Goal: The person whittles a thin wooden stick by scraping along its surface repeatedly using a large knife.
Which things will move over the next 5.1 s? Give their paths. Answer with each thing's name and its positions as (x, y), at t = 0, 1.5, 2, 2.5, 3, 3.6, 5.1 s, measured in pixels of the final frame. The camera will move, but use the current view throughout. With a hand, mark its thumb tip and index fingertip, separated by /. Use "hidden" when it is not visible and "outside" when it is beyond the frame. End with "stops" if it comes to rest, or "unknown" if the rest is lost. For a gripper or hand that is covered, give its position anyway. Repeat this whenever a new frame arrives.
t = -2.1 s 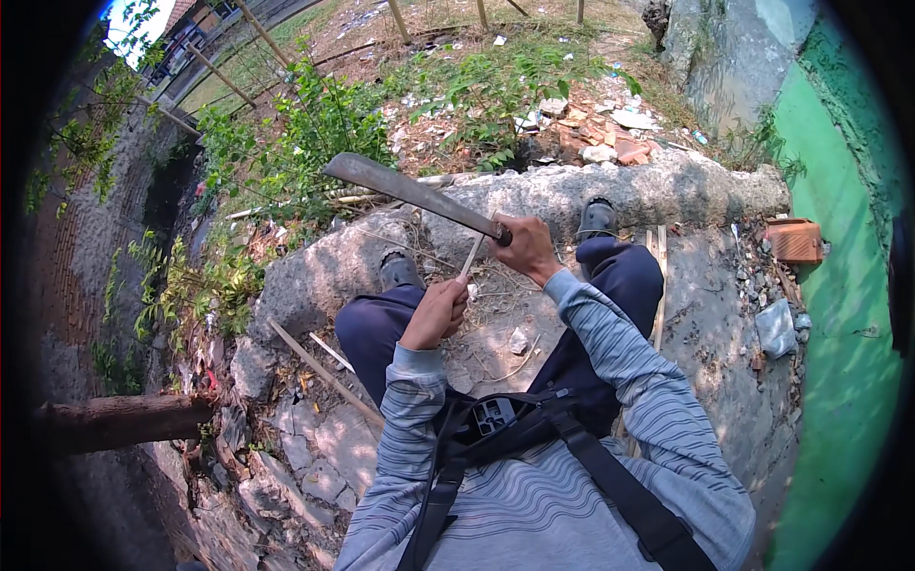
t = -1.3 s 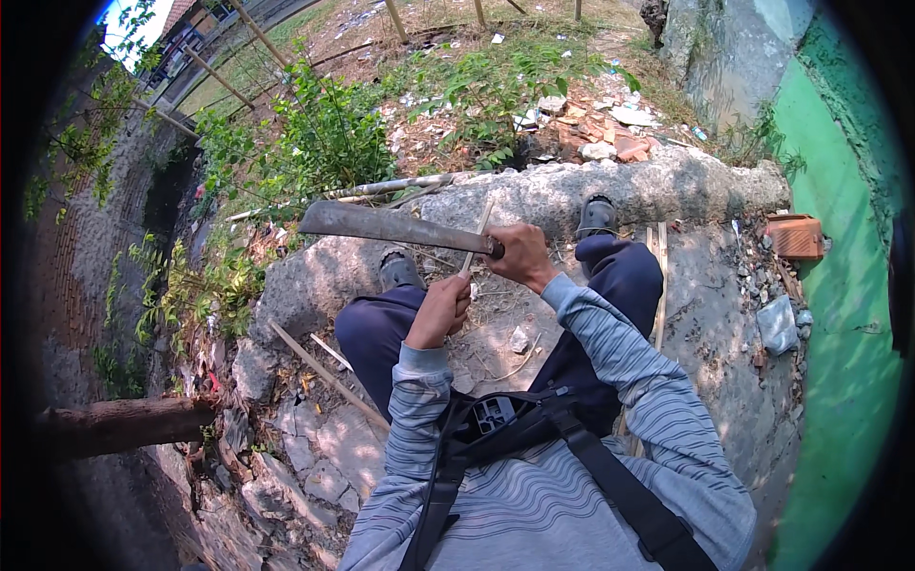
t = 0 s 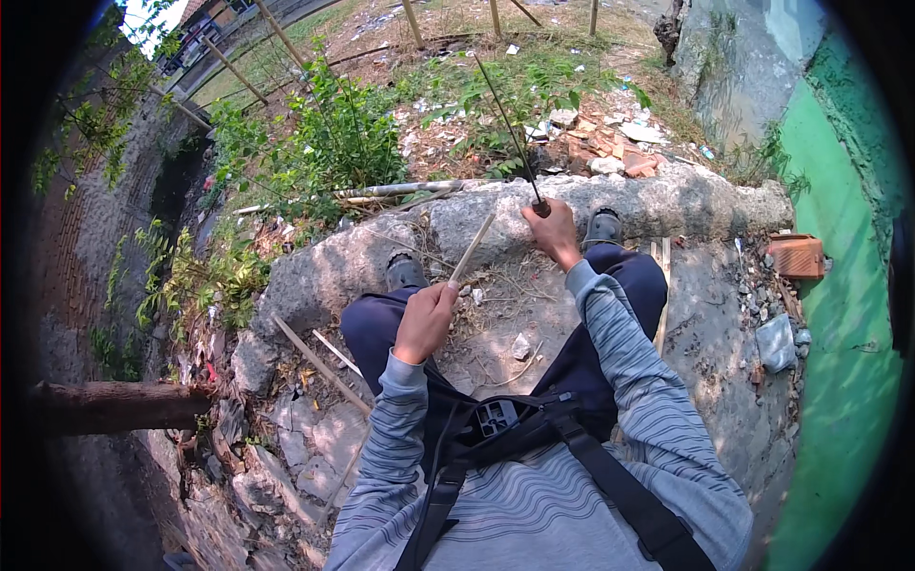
large machete knife with wooden handle: (515, 140) (511, 188) (520, 169) (499, 125) (438, 172) (421, 201) (459, 137)
thin pale wooden stick: (469, 254) (458, 120) (432, 113) (460, 98) (504, 116) (530, 109) (525, 132)
left hand: (452, 283)/(451, 307) (480, 227)/(463, 214) (446, 211)/(449, 216) (457, 213)/(458, 215) (468, 222)/(470, 233) (476, 227)/(476, 227) (476, 231)/(466, 238)
right hand: (520, 209)/(529, 215) (495, 231)/(490, 238) (515, 222)/(515, 204) (522, 202)/(524, 190) (491, 217)/(510, 214) (488, 225)/(498, 223) (502, 199)/(511, 199)

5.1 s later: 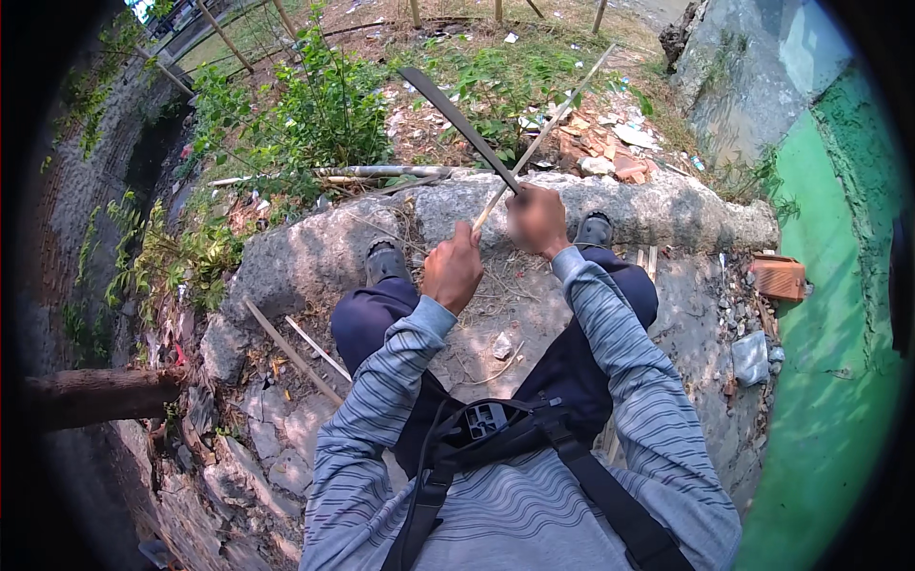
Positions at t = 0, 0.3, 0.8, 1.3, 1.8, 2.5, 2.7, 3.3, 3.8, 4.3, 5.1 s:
large machete knife with wooden handle: (466, 130) (422, 180) (443, 150) (453, 136) (474, 125) (464, 131) (444, 158) (479, 117) (480, 117) (474, 124) (514, 96)
thin pale wooden stick: (542, 136) (538, 123) (538, 118) (537, 126) (537, 135) (539, 142) (551, 141) (541, 148) (539, 155) (538, 160) (532, 180)
left hand: (477, 235)/(465, 241) (478, 229)/(470, 233) (476, 232)/(467, 235) (475, 233)/(465, 235) (476, 241)/(466, 243) (470, 256)/(461, 260) (474, 259)/(464, 262) (468, 276)/(461, 282) (462, 285)/(455, 291) (462, 296)/(456, 302) (452, 328)/(447, 334)
right hand: (506, 201)/(514, 202) (488, 225)/(495, 217) (496, 211)/(502, 203) (500, 205)/(506, 199) (508, 198)/(514, 195) (511, 197)/(518, 191) (508, 205)/(516, 199) (518, 190)/(524, 183) (517, 190)/(522, 183) (517, 189)/(520, 181) (536, 168)/(539, 168)

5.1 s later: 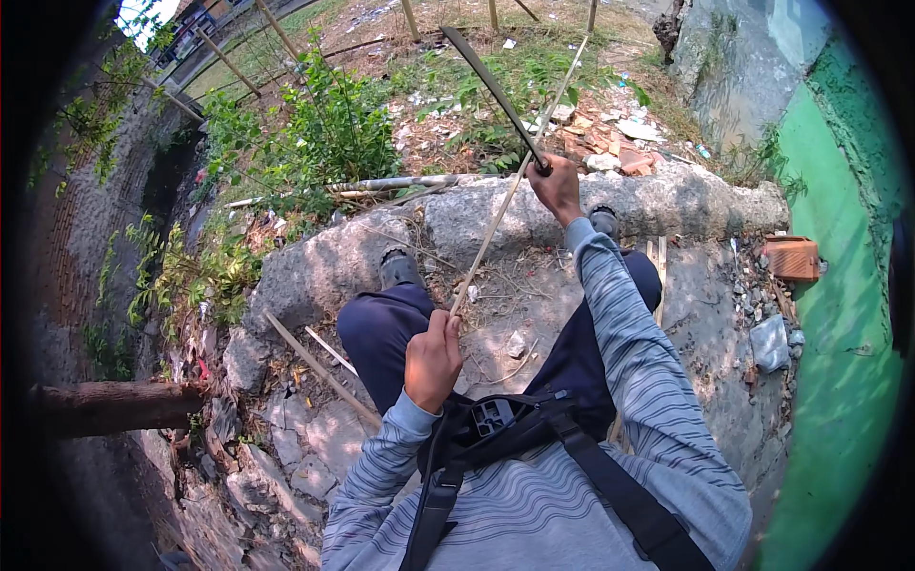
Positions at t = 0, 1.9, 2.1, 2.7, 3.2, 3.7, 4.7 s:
large machete knife with wooden handle: (500, 97) (410, 213) (411, 208) (405, 219) (399, 236) (400, 227) (413, 201)
thin pale wooden stick: (520, 173) (496, 134) (495, 132) (490, 133) (489, 133) (480, 134) (498, 134)
left hand: (454, 318)/(450, 324) (472, 254)/(472, 274) (470, 252)/(469, 271) (468, 250)/(470, 264) (479, 258)/(470, 263) (481, 266)/(465, 268) (468, 248)/(467, 268)
right hand: (529, 163)/(532, 163) (489, 236)/(490, 227) (491, 230)/(492, 223) (485, 236)/(487, 230) (475, 248)/(483, 239) (476, 246)/(481, 238) (487, 235)/(488, 227)

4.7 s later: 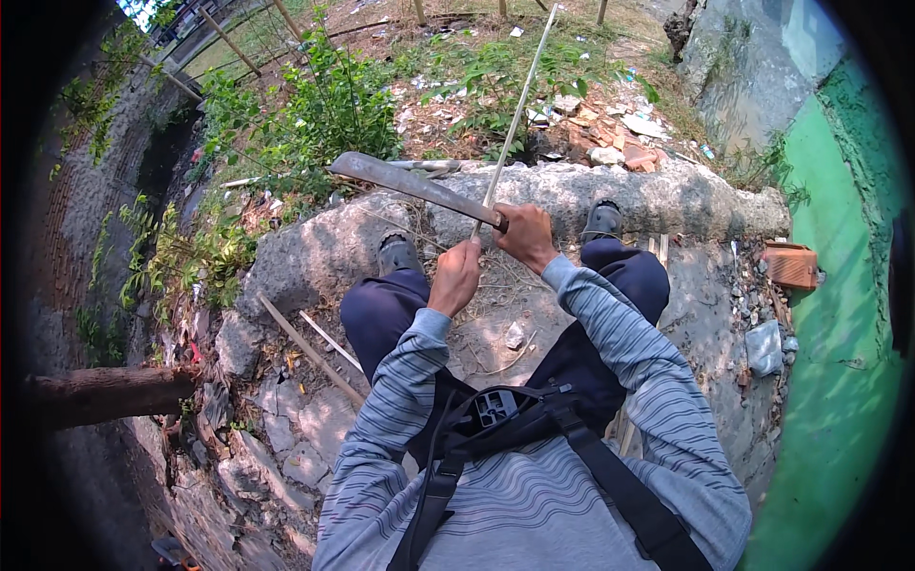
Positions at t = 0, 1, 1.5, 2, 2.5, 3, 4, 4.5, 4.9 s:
large machete knife with wooden handle: (422, 187) (425, 186) (425, 185) (488, 114) (489, 122) (457, 145) (426, 200) (432, 187) (433, 182)
thin pale wooden stick: (515, 123) (519, 135) (525, 133) (529, 116) (523, 85) (501, 91) (523, 114) (521, 126) (520, 121)
left hand: (477, 238)/(474, 258) (473, 250)/(468, 268) (474, 254)/(470, 274) (481, 248)/(484, 270) (497, 237)/(495, 245) (481, 229)/(485, 247) (485, 241)/(479, 246) (485, 249)/(476, 255) (486, 251)/(477, 256)
right hand: (497, 226)/(497, 217) (496, 222)/(497, 210) (496, 227)/(497, 214) (500, 198)/(505, 197) (494, 205)/(502, 206) (491, 215)/(506, 223) (496, 235)/(505, 225) (500, 224)/(509, 217) (501, 220)/(507, 211)

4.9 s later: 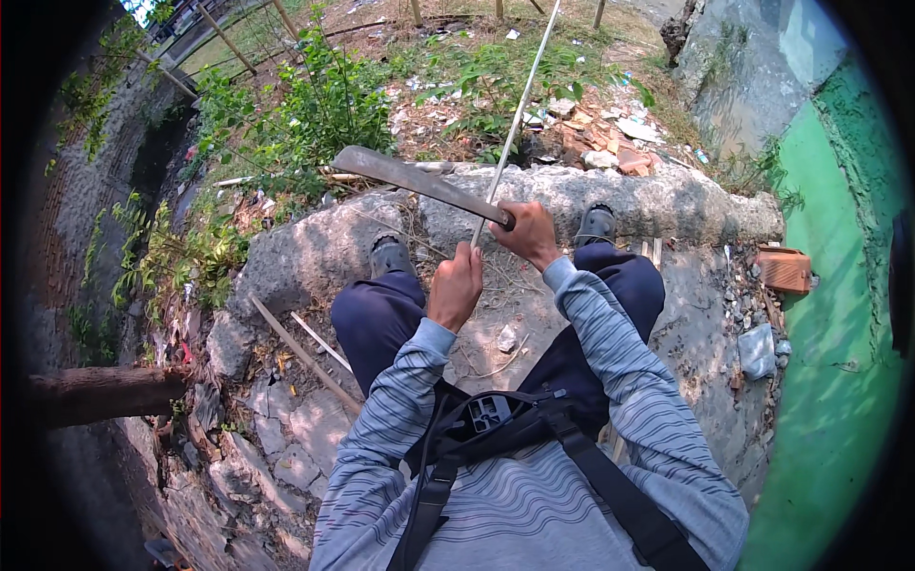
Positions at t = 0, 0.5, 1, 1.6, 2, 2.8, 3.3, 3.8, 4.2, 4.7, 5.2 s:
large machete knife with wooden handle: (426, 183) (427, 186) (498, 130) (548, 136) (423, 190) (435, 173) (436, 171) (469, 146) (519, 134) (476, 127) (426, 183)
thin pale wooden stick: (515, 123) (517, 124) (505, 125) (536, 141) (516, 132) (509, 140) (518, 146) (528, 156) (539, 123) (513, 116) (520, 116)
left hand: (478, 253)/(470, 258) (482, 249)/(473, 255) (481, 239)/(492, 255) (482, 253)/(483, 269) (475, 246)/(472, 253) (475, 254)/(466, 258) (476, 256)/(466, 261) (476, 257)/(466, 262) (491, 252)/(479, 255) (480, 232)/(487, 252) (473, 240)/(462, 242)
right hand: (494, 222)/(500, 213) (495, 222)/(503, 215) (490, 201)/(492, 205) (520, 181)/(520, 194) (483, 240)/(489, 230) (486, 233)/(486, 221) (487, 233)/(495, 229) (496, 216)/(500, 214) (494, 198)/(502, 205) (489, 211)/(494, 215) (489, 228)/(500, 223)

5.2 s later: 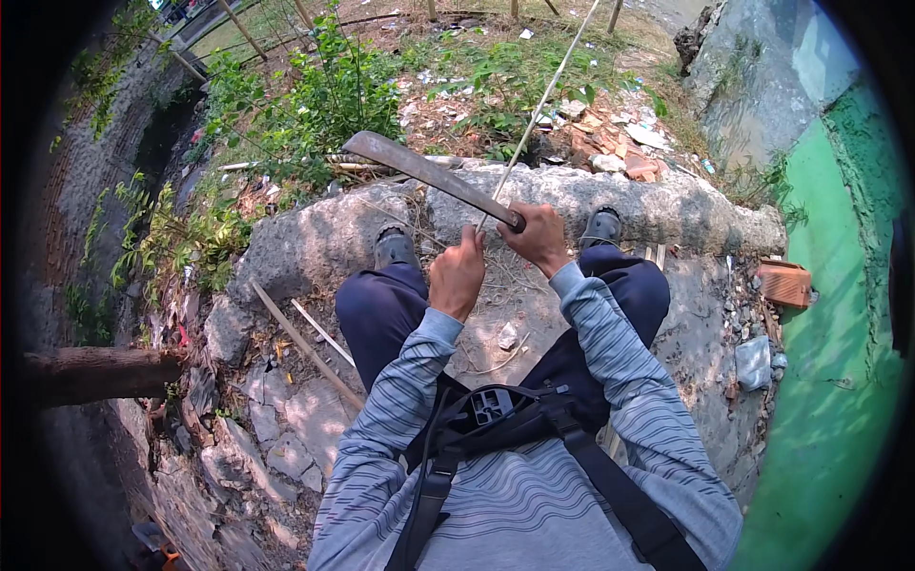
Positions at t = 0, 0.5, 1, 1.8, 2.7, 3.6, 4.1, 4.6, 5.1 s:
large machete knife with wooden handle: (437, 176) (452, 154) (461, 148) (466, 142) (508, 121) (472, 157) (438, 199) (439, 183) (430, 187)
thin pale wooden stick: (536, 114) (539, 125) (535, 142) (542, 156) (527, 134) (563, 144) (550, 130) stops
left hand: (483, 236)/(471, 237) (486, 245)/(475, 248) (486, 251)/(474, 257) (481, 262)/(467, 269) (474, 264)/(461, 272) (506, 256)/(512, 273) (499, 253)/(503, 272) (497, 255)/(484, 262) (494, 252)/(481, 260)
right hand: (498, 225)/(509, 220) (495, 220)/(504, 216) (504, 212)/(508, 208) (511, 204)/(517, 206) (510, 210)/(504, 202) (510, 233)/(521, 235) (508, 243)/(518, 234) (516, 229)/(520, 226) (505, 228)/(509, 226)

